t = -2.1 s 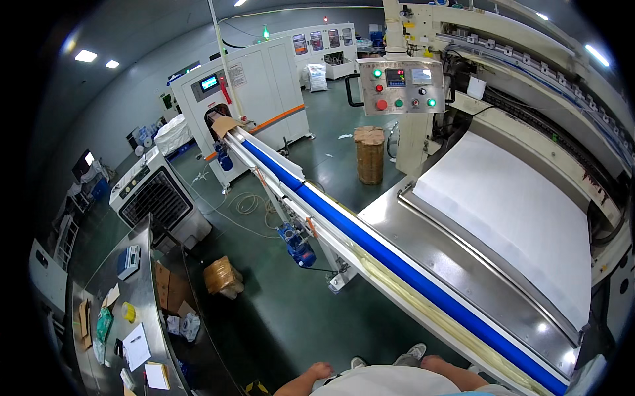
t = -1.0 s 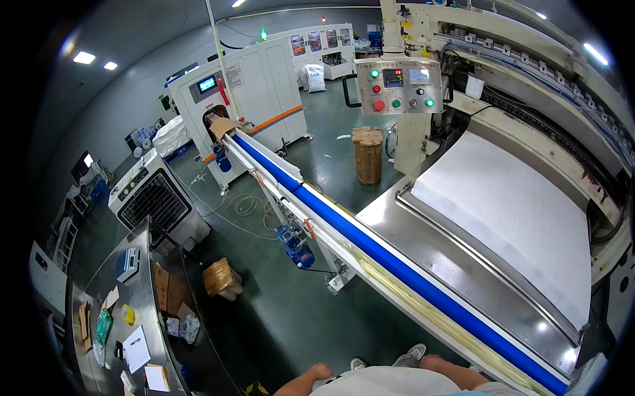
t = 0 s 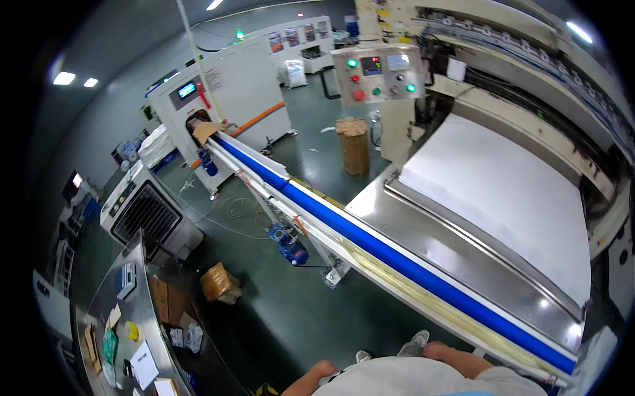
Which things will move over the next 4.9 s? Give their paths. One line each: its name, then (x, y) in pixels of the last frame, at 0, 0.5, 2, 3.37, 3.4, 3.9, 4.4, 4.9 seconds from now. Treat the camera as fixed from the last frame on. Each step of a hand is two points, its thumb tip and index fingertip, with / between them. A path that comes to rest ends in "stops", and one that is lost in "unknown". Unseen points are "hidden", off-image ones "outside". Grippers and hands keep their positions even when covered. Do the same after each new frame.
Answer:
left hand: (335, 373)/(335, 372) (341, 368)/(340, 368) (398, 340)/(394, 333) (413, 333)/(412, 326) (412, 334)/(411, 327) (396, 348)/(398, 342) (402, 356)/(401, 344) (418, 354)/(408, 339)
right hand: (424, 356)/(426, 356) (430, 356)/(433, 357) (479, 373)/(474, 369) (488, 377)/(484, 376) (489, 379)/(485, 378) (490, 371)/(486, 371) (489, 362)/(485, 363) (484, 358)/(482, 357)

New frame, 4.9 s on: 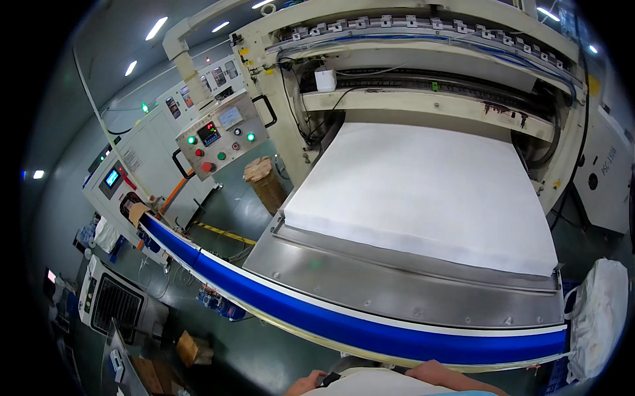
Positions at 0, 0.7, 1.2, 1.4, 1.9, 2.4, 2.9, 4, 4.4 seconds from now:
long stack of white folded tissue: (417, 241) (417, 241) (417, 241) (417, 241) (417, 241) (417, 241) (368, 257) (396, 271) (426, 279)
left hand: (330, 390)/(323, 376) (325, 393)/(318, 383) (307, 366)/(307, 360) (312, 335)/(312, 332) (311, 257)/(309, 249) (314, 253)/(310, 245) (306, 241)/(302, 231) (279, 224)/(282, 221) (279, 219)/(277, 220)
right hand: (410, 381)/(409, 379) (409, 381)/(407, 379) (399, 356)/(400, 356) (390, 331)/(391, 332) (350, 261)/(353, 264) (305, 211)/(309, 212) (305, 209)/(310, 210) (471, 250)/(478, 263) (540, 272)/(543, 274)

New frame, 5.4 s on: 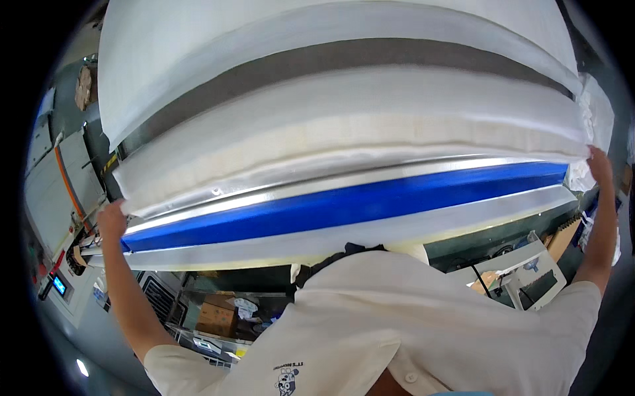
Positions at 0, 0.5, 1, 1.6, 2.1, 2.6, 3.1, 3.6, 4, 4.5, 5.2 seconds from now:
long stack of white folded tissue: (352, 119) (364, 209) (367, 204) (87, 252) stops
long stack of white folded tissue: (347, 22) (347, 22) (347, 22) (347, 22) (347, 22) (347, 22) (347, 22) (347, 22) (347, 22) (347, 22) (195, 64)
left hand: (117, 211)/(121, 201) (172, 240)/(171, 239) (159, 214)/(154, 206) (341, 246)/(342, 232) (357, 270)/(355, 262) (364, 262)/(366, 248) (376, 260)/(375, 241) (348, 249)/(347, 238) (179, 145)/(169, 138) (171, 130)/(159, 124) (126, 118)/(113, 110)
right hand: (592, 158)/(590, 145) (561, 191)/(562, 193) (538, 203)/(537, 191) (501, 190)/(504, 185) (430, 220)/(432, 216) (390, 254)/(384, 247) (388, 246)/(385, 240) (359, 229)/(357, 220) (228, 126)/(236, 123) (127, 92)/(132, 84) unknown

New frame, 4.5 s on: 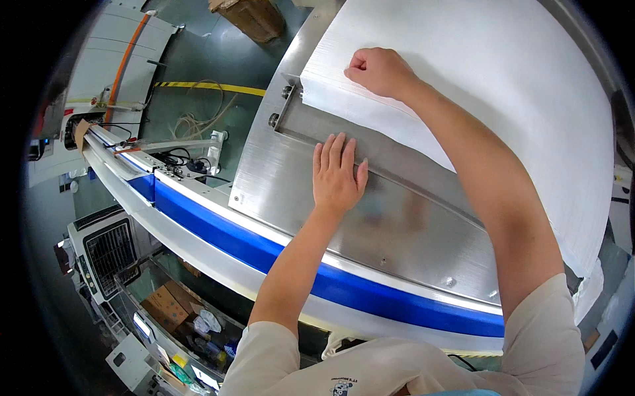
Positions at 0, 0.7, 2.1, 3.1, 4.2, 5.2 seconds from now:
long stack of white folded tissue: (422, 134) (411, 120) (515, 208) (538, 237) (420, 317) (340, 290)
left hand: (362, 162)/(353, 142) (325, 93)/(322, 69) (296, 89)/(295, 88) (224, 87)/(235, 75) (221, 210)/(215, 196) (317, 183)/(310, 165)

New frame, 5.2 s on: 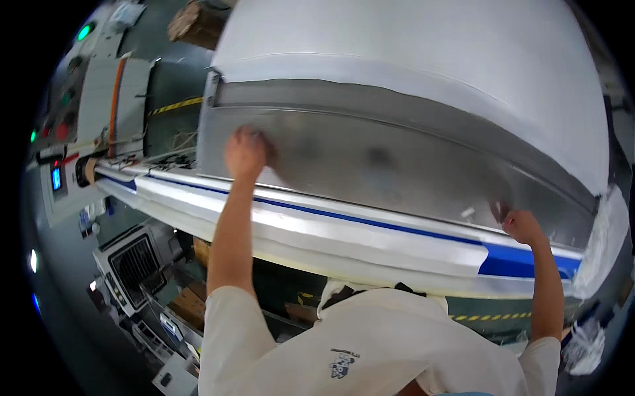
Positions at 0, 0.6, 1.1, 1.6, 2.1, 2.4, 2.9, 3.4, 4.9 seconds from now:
long stack of white folded tissue: (417, 81) (417, 81) (354, 76) (347, 70) (364, 95) (425, 103) (463, 134) (449, 125) (424, 250)
left hand: (257, 138)/(247, 126) (274, 108)/(266, 97) (269, 104)/(258, 92) (241, 68)/(234, 56) (227, 90)/(229, 72) (234, 78)/(237, 69) (210, 84)/(215, 76) (199, 79)/(208, 75) (284, 170)/(284, 162)
right hand: (506, 223)/(509, 225) (262, 50)/(267, 47) (258, 42)/(262, 40) (256, 41)/(262, 40) (351, 63)/(369, 74) (533, 126)/(538, 124) (591, 180)/(593, 183) (606, 199)/(606, 189) (557, 282)/(557, 281)

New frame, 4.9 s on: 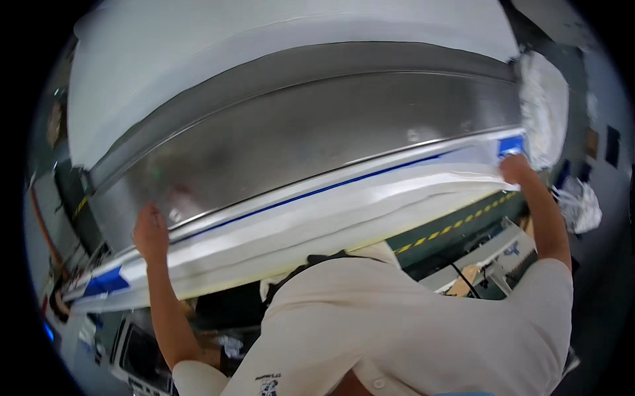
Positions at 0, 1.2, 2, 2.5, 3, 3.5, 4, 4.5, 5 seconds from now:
long stack of white folded tissue: (322, 213) outside outside outside outside outside outside outside hidden
left hand: (161, 210)/(158, 203) (322, 280)/(322, 268) (313, 310)/(312, 298) (308, 308)/(306, 298) (303, 306)/(301, 296) (307, 287)/(310, 277) (313, 305)/(320, 290) (288, 296)/(290, 285) (280, 279)/(274, 269)
right hand: (510, 176)/(510, 175) (372, 242)/(372, 234) (327, 294)/(322, 288) (324, 295)/(317, 285) (308, 297)/(306, 289) (311, 297)/(311, 292) (318, 291)/(317, 284) (312, 296)/(310, 290) (312, 280)/(310, 271)

